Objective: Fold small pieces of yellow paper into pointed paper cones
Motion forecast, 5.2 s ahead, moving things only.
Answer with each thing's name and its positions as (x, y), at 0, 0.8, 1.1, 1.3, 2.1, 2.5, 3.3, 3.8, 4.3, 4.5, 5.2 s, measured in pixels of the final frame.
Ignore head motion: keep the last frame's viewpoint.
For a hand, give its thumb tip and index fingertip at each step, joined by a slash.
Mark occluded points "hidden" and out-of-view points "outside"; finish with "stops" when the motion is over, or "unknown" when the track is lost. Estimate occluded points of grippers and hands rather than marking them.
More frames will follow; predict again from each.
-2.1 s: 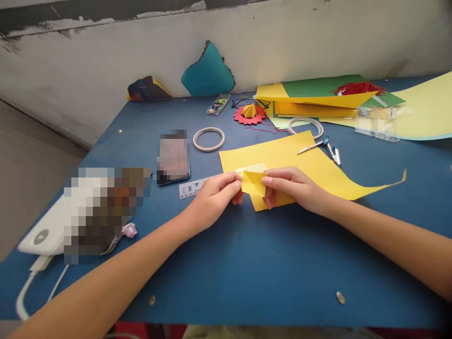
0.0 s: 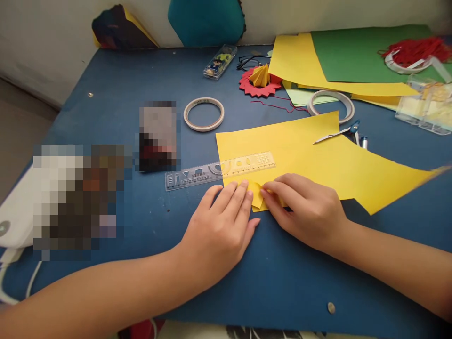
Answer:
left hand: (255, 218)/(254, 194) (246, 208)/(250, 194) (246, 207)/(249, 197) (247, 211)/(251, 200) (247, 213)/(250, 204) (248, 212)/(253, 202) (246, 212)/(251, 203) (240, 220)/(253, 202) (248, 216)/(254, 202) (250, 214)/(254, 201) (249, 215)/(249, 208)
right hand: (269, 193)/(267, 194) (265, 204)/(255, 204) (269, 205)/(254, 203) (272, 207)/(253, 203) (274, 208)/(256, 205) (271, 207)/(253, 201) (267, 205)/(251, 197) (271, 203)/(253, 199) (272, 206)/(254, 204) (274, 207)/(253, 201) (260, 205)/(243, 180)

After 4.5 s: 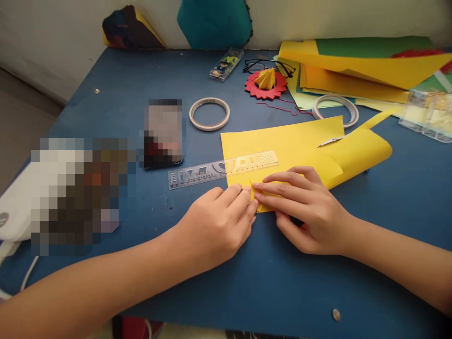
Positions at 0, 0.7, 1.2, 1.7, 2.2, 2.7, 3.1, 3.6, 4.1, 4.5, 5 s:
left hand: (254, 214)/(257, 201) (252, 215)/(252, 208) (252, 215)/(254, 205) (252, 215)/(256, 204) (252, 215)/(254, 205) (243, 195)/(230, 202) (247, 202)/(245, 203) (248, 207)/(253, 203) (250, 195)/(245, 195) (249, 197)/(245, 197) (250, 207)/(252, 199)
right hand: (277, 207)/(257, 201) (264, 205)/(247, 180) (263, 205)/(251, 184) (266, 203)/(254, 187) (269, 212)/(272, 212) (265, 207)/(254, 197) (266, 209)/(255, 194) (268, 210)/(260, 200) (268, 210)/(257, 198) (267, 212)/(253, 202) (269, 207)/(256, 194)

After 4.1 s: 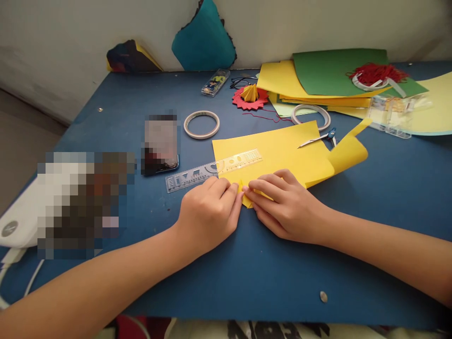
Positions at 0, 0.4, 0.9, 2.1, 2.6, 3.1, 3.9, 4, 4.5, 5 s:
left hand: (239, 193)/(236, 193) (239, 194)/(235, 195) (240, 204)/(242, 196) (238, 196)/(241, 192) (239, 199)/(245, 192) (239, 201)/(243, 196) (239, 186)/(241, 188) (240, 188)/(241, 190) (237, 205)/(244, 193) (237, 208)/(243, 198)
right hand: (256, 205)/(246, 196) (255, 207)/(243, 199) (257, 202)/(245, 193) (256, 196)/(253, 199) stops

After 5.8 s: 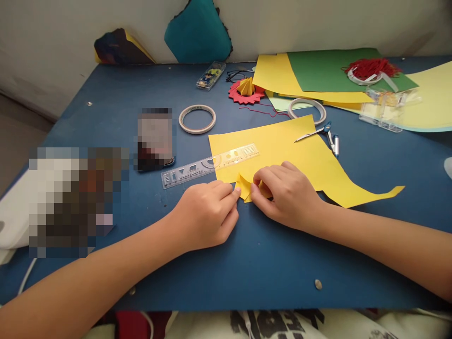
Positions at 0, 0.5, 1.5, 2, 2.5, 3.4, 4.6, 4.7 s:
left hand: (235, 203)/(240, 193) (236, 204)/(241, 194) (237, 200)/(240, 193) (239, 193)/(241, 182) (242, 193)/(241, 181) (242, 204)/(238, 196) (236, 191)/(237, 188) (236, 192)/(237, 188)
right hand: (254, 183)/(259, 188) (253, 182)/(258, 190) (247, 204)/(248, 198) (248, 204)/(251, 201) (248, 204)/(247, 199) (248, 205)/(250, 200) (251, 191)/(246, 191) (251, 192)/(246, 191)

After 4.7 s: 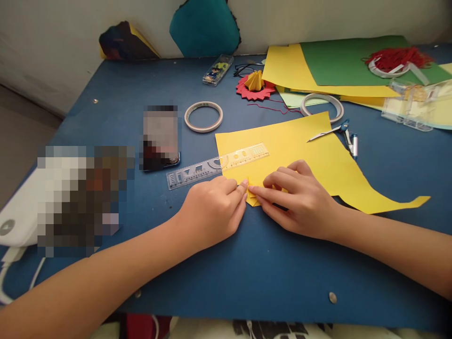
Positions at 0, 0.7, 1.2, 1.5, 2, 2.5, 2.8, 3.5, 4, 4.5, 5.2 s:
left hand: (244, 195)/(245, 190) (246, 206)/(245, 199) (246, 206)/(245, 198) (248, 209)/(239, 211) (247, 209)/(241, 206) (245, 209)/(239, 210) (246, 210)/(239, 210) (246, 211)/(250, 198) (244, 210)/(250, 196) (245, 211)/(251, 197) (241, 215)/(251, 198)
right hand: (260, 196)/(254, 194) (261, 201)/(258, 197) (260, 205)/(258, 202) (259, 206)/(261, 206) (263, 202)/(260, 206) (263, 200)/(261, 199) (261, 200)/(259, 199) (261, 201)/(259, 200) (261, 201)/(257, 198) (260, 201)/(254, 193) (260, 199)/(253, 191)

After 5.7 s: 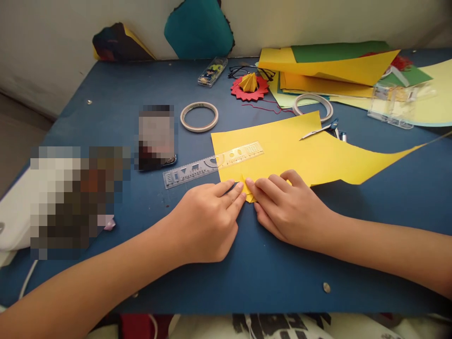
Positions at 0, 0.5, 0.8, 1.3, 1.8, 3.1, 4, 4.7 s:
left hand: (237, 214)/(249, 195) (236, 215)/(249, 196) (238, 210)/(249, 194) (238, 210)/(250, 194) (238, 211)/(249, 194) (238, 207)/(246, 197) (241, 197)/(242, 191) (238, 192)/(233, 196)
right hand: (255, 203)/(247, 184) (257, 207)/(251, 200) (260, 206)/(250, 202) (264, 201)/(260, 212) (260, 200)/(253, 200) (257, 190)/(243, 181) (257, 196)/(255, 199) (260, 196)/(260, 200)

